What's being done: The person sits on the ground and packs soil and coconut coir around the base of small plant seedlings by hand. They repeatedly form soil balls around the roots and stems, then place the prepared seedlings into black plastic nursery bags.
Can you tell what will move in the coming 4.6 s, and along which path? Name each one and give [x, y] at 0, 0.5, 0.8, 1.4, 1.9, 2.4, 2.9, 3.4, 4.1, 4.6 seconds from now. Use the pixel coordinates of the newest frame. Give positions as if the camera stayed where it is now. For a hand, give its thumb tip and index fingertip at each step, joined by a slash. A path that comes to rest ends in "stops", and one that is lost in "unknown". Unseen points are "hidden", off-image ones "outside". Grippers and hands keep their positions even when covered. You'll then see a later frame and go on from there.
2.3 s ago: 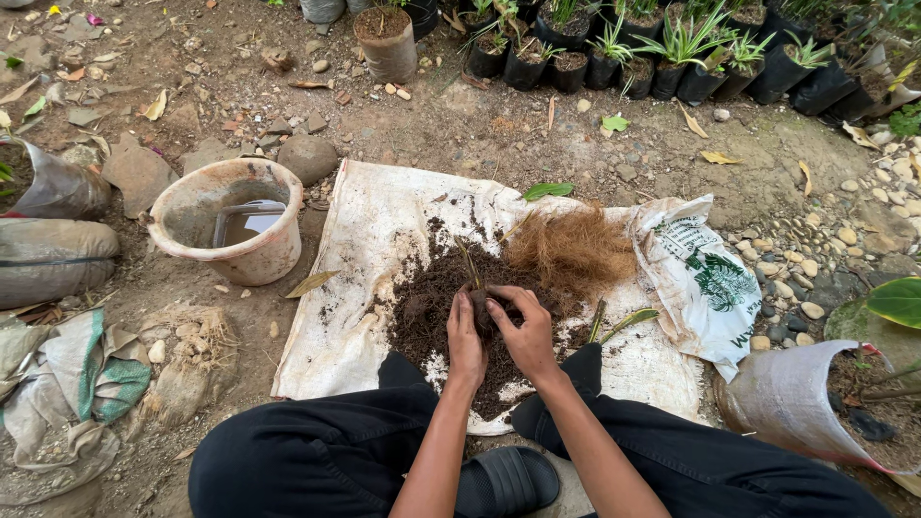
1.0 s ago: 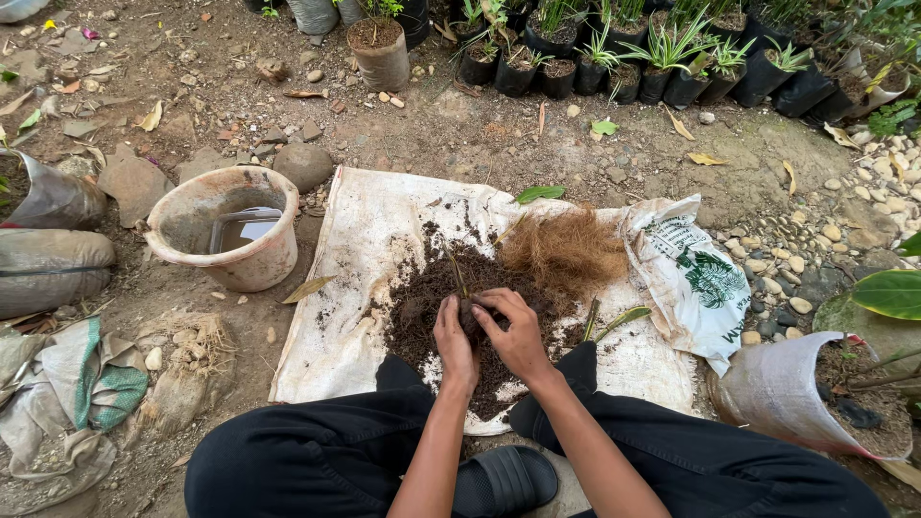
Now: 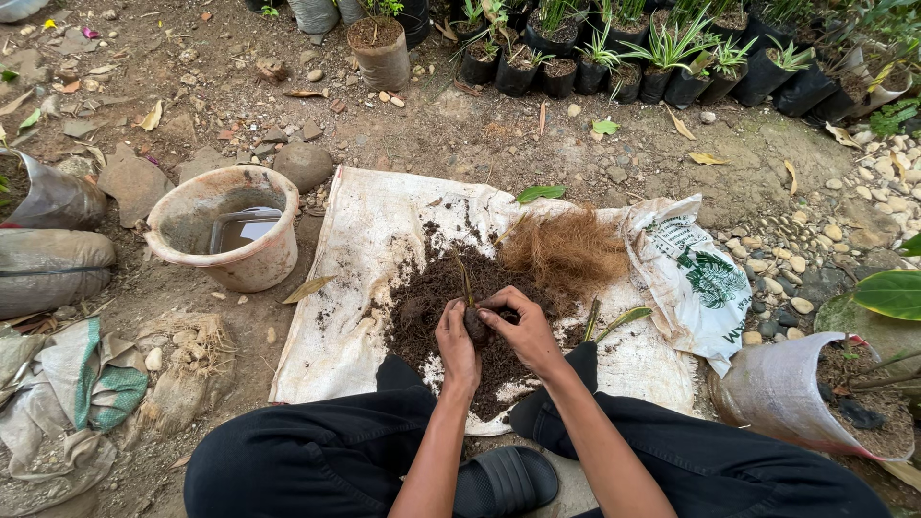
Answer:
left hand: [457, 304]/[473, 302] [459, 301]/[474, 298] [468, 299]/[479, 296] [474, 301]/[468, 292] [467, 300]/[459, 289] [473, 302]/[471, 287] [492, 308]/[486, 292] [493, 309]/[488, 297] [472, 315]/[471, 309] [467, 313]/[464, 309]
right hand: [481, 318]/[482, 314] [482, 316]/[483, 313] [485, 312]/[484, 307] [491, 309]/[487, 302] [488, 305]/[489, 295] [499, 300]/[500, 286] [505, 295]/[503, 277] [518, 290]/[514, 287] [530, 310]/[536, 296] [506, 331]/[506, 317]

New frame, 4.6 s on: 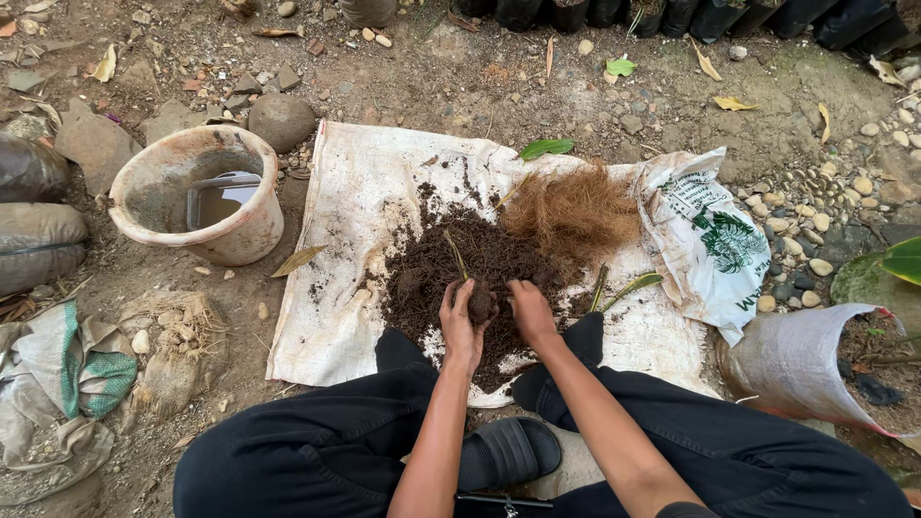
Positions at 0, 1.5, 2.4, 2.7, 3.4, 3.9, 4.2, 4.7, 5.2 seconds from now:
seedling stem with soil ball: [478, 296] [508, 282] [500, 287] [503, 286] [518, 287] [498, 286] [497, 285] [485, 281] [484, 281]
left hand: [467, 285]/[464, 278] [497, 264]/[504, 260] [492, 266]/[501, 265] [494, 265]/[503, 259] [513, 271]/[517, 261] [493, 265]/[501, 262] [485, 261]/[499, 262] [474, 262]/[476, 253] [477, 261]/[485, 261]
right hand: [508, 298]/[509, 283] [527, 278]/[523, 262] [515, 287]/[512, 271] [518, 280]/[518, 254] [525, 276]/[521, 265] [510, 283]/[509, 266] [510, 284]/[510, 266] [500, 293]/[500, 273] [497, 298]/[495, 278]

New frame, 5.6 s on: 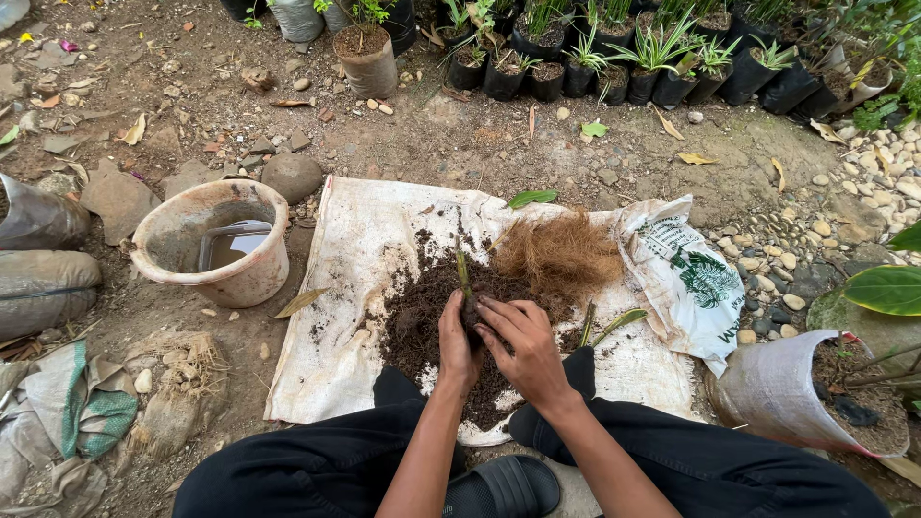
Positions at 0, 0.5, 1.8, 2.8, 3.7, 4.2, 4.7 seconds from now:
left hand: [457, 294]/[475, 297] [464, 302]/[478, 297] [465, 304]/[486, 312] [470, 303]/[464, 294] [466, 298]/[469, 295] [478, 300]/[477, 302] [471, 296]/[481, 295]
right hand: [481, 334]/[481, 309] [480, 332]/[485, 304] [486, 327]/[485, 315] [490, 354]/[499, 327] [493, 330]/[495, 320] [520, 307]/[512, 303] [527, 304]/[520, 285]

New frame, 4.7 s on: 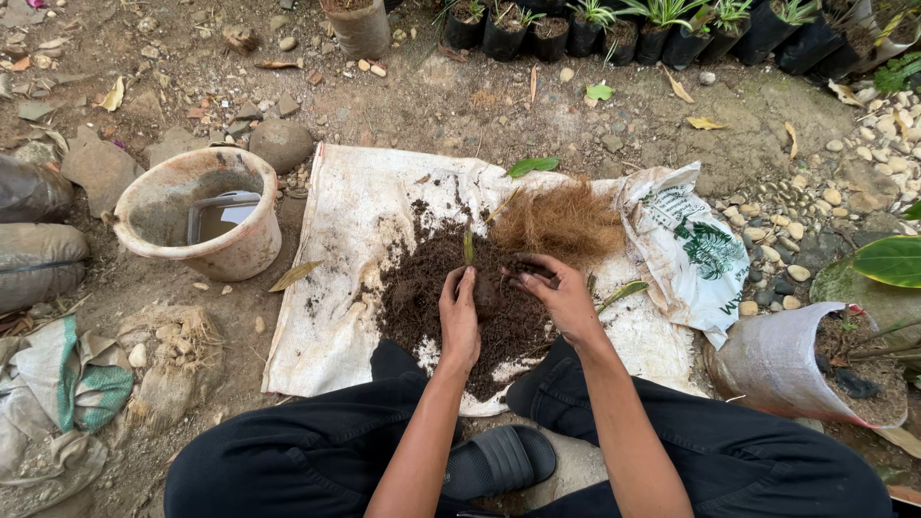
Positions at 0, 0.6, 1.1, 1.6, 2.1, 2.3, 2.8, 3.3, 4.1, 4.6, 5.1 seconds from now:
seedling stem with soil ball: [479, 288] [491, 288] [498, 295] [502, 288] [503, 291] [505, 291] [502, 288] [498, 286] [490, 287] [492, 289] [477, 287]
left hand: [469, 269]/[479, 268] [470, 269]/[490, 266] [480, 274]/[478, 269] [488, 274]/[499, 270] [487, 276]/[500, 269] [491, 276]/[499, 269] [492, 275]/[492, 263] [488, 277]/[493, 266] [470, 272]/[488, 270] [476, 272]/[491, 269] [469, 273]/[477, 269]
right hand: [526, 277]/[519, 257] [514, 281]/[510, 258] [505, 285]/[504, 271] [506, 283]/[504, 263] [509, 286]/[504, 274] [509, 284]/[509, 267] [510, 284]/[509, 267] [503, 286]/[497, 267] [505, 284]/[507, 267] [507, 286]/[507, 269] [529, 275]/[530, 266]

